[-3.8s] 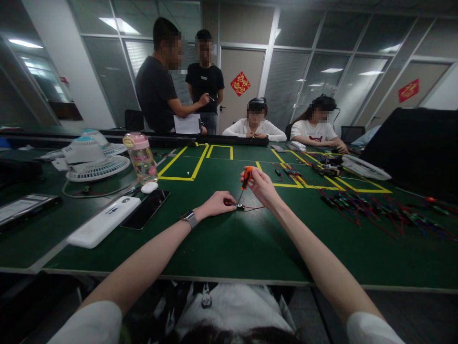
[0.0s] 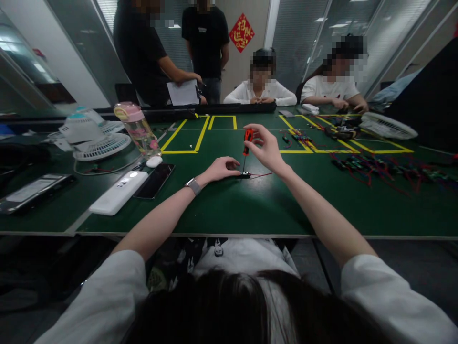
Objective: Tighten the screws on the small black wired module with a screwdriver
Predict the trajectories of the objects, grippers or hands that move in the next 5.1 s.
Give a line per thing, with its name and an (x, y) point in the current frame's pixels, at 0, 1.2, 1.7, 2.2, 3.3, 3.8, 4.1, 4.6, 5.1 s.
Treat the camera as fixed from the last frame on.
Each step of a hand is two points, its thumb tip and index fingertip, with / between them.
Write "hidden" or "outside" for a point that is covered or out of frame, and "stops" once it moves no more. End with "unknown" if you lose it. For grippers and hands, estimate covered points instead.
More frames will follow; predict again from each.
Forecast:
right hand: (244, 142)/(242, 128) (251, 131)/(248, 129) (248, 130)/(244, 129) (248, 133)/(243, 131) (250, 134)/(245, 131) (245, 138)/(241, 135) (251, 133)/(243, 130) stops

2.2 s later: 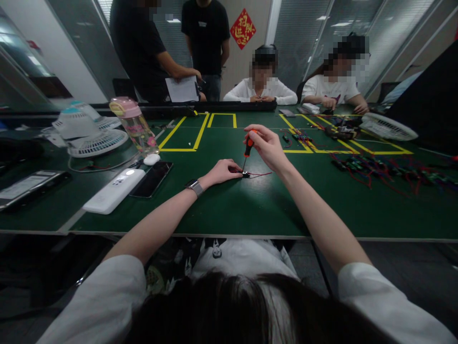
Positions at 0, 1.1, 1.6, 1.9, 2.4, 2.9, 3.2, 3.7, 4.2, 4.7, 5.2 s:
right hand: (249, 133)/(244, 131) (251, 133)/(246, 130) (245, 138)/(242, 135) (252, 132)/(244, 130) (250, 133)/(245, 133) (253, 132)/(250, 132) (252, 131)/(247, 132) (251, 133)/(244, 131) (258, 131)/(253, 130) (256, 132)/(252, 128) (256, 132)/(253, 132)

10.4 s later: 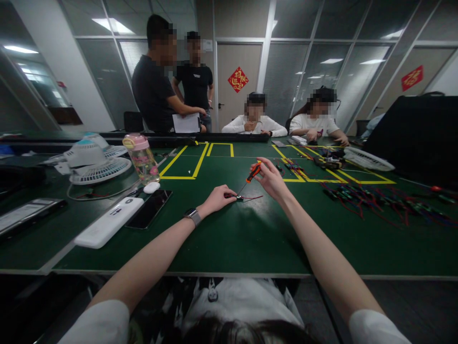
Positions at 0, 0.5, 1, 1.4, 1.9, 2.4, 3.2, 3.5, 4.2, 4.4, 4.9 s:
right hand: (260, 164)/(257, 161) (259, 164)/(257, 161) (259, 164)/(256, 161) (258, 165)/(256, 162) (257, 165)/(254, 161) (254, 165)/(249, 162) (250, 164)/(244, 163) (255, 163)/(250, 161) (254, 164)/(250, 161) (251, 164)/(249, 162) (244, 166)/(240, 164)

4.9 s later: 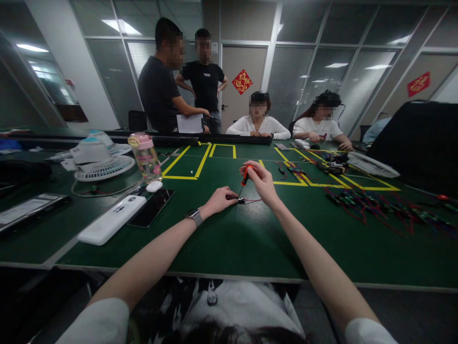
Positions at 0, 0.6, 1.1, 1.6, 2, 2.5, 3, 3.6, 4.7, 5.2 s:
orange and black screwdriver: (244, 182) (249, 180) stops
right hand: (247, 168)/(243, 166) (256, 164)/(252, 164) (256, 166)/(252, 162) (256, 168)/(254, 162) (257, 167)/(256, 165) (262, 166)/(257, 164) (257, 167)/(252, 162) (260, 166)/(255, 160) stops

